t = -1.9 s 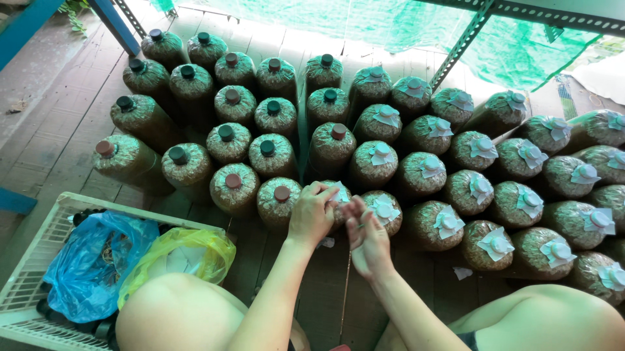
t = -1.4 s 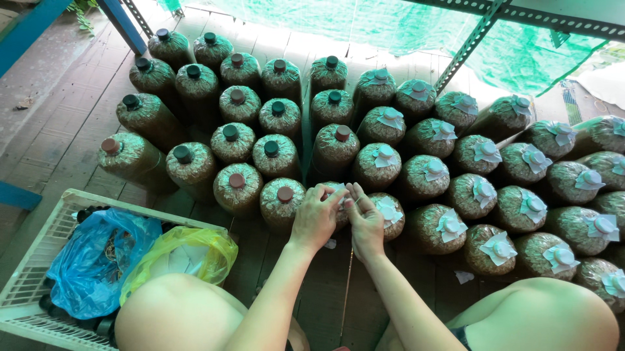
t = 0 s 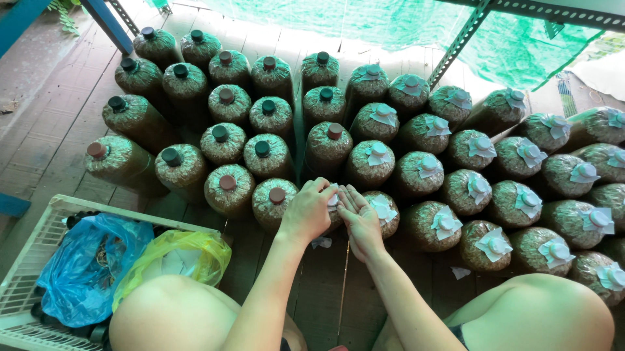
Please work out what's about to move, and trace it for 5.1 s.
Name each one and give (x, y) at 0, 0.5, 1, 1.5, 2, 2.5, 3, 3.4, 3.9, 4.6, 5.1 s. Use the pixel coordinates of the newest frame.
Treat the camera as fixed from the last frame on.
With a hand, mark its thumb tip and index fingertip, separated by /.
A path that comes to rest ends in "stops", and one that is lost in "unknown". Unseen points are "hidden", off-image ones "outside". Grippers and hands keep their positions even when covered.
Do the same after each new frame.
left hand: (326, 202)/(336, 193) (334, 201)/(336, 193) (335, 201)/(337, 193) (335, 201)/(337, 193) (335, 203)/(336, 192) (334, 201)/(335, 191) (334, 201)/(334, 191) (327, 196)/(334, 191) (320, 190)/(320, 194) (318, 197)/(318, 195) (329, 204)/(331, 190)
right hand: (336, 208)/(348, 185) (342, 217)/(342, 202) (336, 224)/(341, 223) (350, 227)/(343, 224) (335, 235)/(333, 237) (360, 197)/(349, 195) (341, 192)/(345, 188) (325, 204)/(331, 188) (329, 202)/(330, 192) (331, 209)/(335, 189) (335, 207)/(334, 190)

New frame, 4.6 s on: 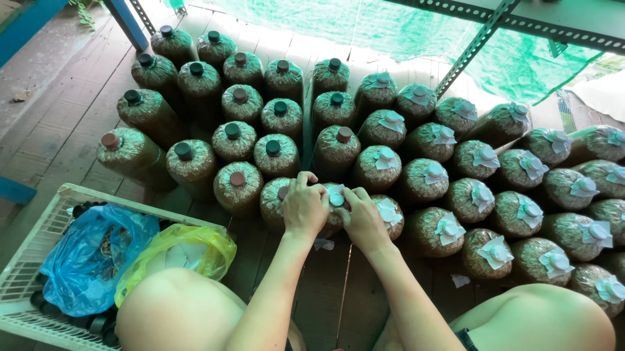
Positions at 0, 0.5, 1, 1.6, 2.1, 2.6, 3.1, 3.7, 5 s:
left hand: (325, 197)/(325, 196) (335, 205)/(337, 191) (335, 209)/(337, 191) (339, 209)/(339, 193) (344, 208)/(341, 191) (336, 205)/(340, 188) (338, 209)/(339, 185) (333, 208)/(338, 189) (334, 200)/(334, 192)

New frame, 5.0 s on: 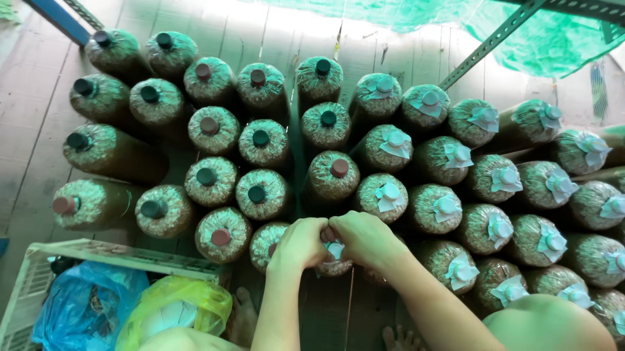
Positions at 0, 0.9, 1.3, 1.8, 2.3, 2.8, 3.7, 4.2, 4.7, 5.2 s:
left hand: (330, 258)/(329, 245) (329, 261)/(327, 246) (331, 259)/(327, 245) (332, 263)/(335, 246) (331, 261)/(334, 245) (327, 260)/(325, 243) (327, 262)/(328, 244) (271, 261)/(276, 233) (91, 308)/(92, 292) (95, 344)/(99, 331)
right hand: (344, 261)/(339, 240) (341, 264)/(341, 241) (348, 259)/(347, 235) (345, 258)/(347, 239) (344, 259)/(351, 239) (335, 270)/(341, 238) (339, 267)/(336, 242) (336, 276)/(328, 247) (193, 320)/(192, 304) (146, 338)/(153, 312)

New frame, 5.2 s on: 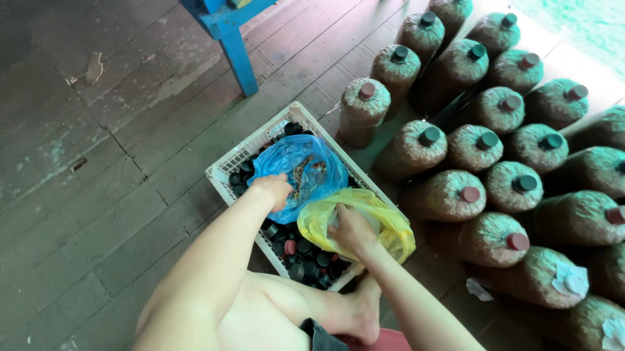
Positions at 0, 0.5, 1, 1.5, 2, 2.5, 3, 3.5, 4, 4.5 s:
white paper square: hidden hidden (339, 218) (344, 210) (409, 196) outside outside outside outside outside
left hand: (287, 204)/(288, 196) (301, 210)/(290, 202) (310, 179)/(318, 172) (325, 179)/(334, 180) (413, 195)/(401, 191) outside/(623, 214) outside outside (614, 222)/outside (598, 221)/(605, 215)
right hand: (326, 228)/(337, 213) (338, 221)/(345, 204) (347, 223)/(345, 209) (362, 218)/(357, 209) (422, 189)/(429, 188) outside outside outside outside outside

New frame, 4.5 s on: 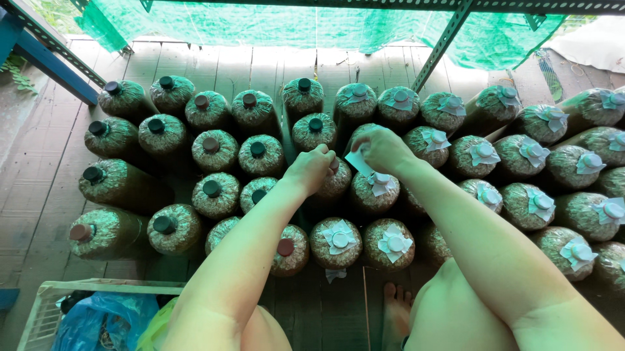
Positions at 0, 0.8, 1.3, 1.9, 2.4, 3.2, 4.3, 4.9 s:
white paper square: (358, 162) (341, 161) (341, 163) (342, 165) (340, 168) (336, 166) (339, 171) (334, 168)
reddish-brown plastic cap: (333, 164) (330, 167) (329, 168) (329, 169) (330, 171) (326, 166) (328, 173) (316, 160)
left hand: (331, 173)/(330, 167) (329, 177)/(328, 164) (328, 178)/(328, 165) (330, 179)/(331, 164) (330, 180)/(328, 165) (326, 175)/(324, 165) (323, 184)/(323, 170) (316, 164)/(324, 155)
right hand: (362, 150)/(350, 152) (336, 173)/(331, 166) (334, 174)/(327, 167) (333, 180)/(329, 167) (334, 178)/(325, 167) (330, 178)/(325, 167) stops

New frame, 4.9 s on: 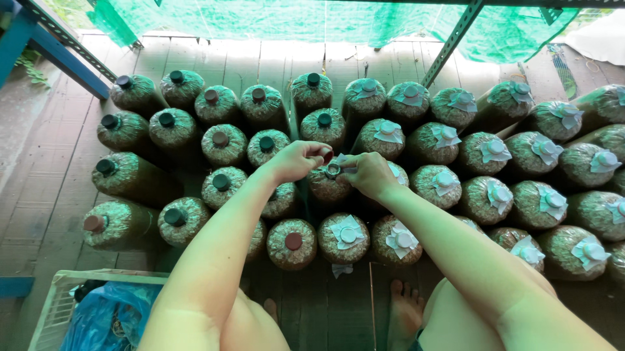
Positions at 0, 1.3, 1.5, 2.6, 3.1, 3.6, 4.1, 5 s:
white paper square: (343, 163) outside (150, 302) (332, 159) (330, 145) (327, 156) (351, 154) (351, 162)
thin orange rubber band: hidden hidden hidden (374, 116) (407, 100) (429, 103) hidden hidden
left hand: (325, 158)/(333, 149) outside (107, 313)/(122, 301) (318, 156)/(319, 156) (315, 140)/(325, 133) (321, 149)/(324, 141) (343, 153)/(349, 141) (349, 155)/(348, 147)
right hand: (338, 177)/(334, 164) outside (156, 307)/(136, 309) (388, 109)/(379, 100) (425, 103)/(411, 79) (425, 93)/(433, 87) (363, 148)/(358, 135) (351, 163)/(345, 149)

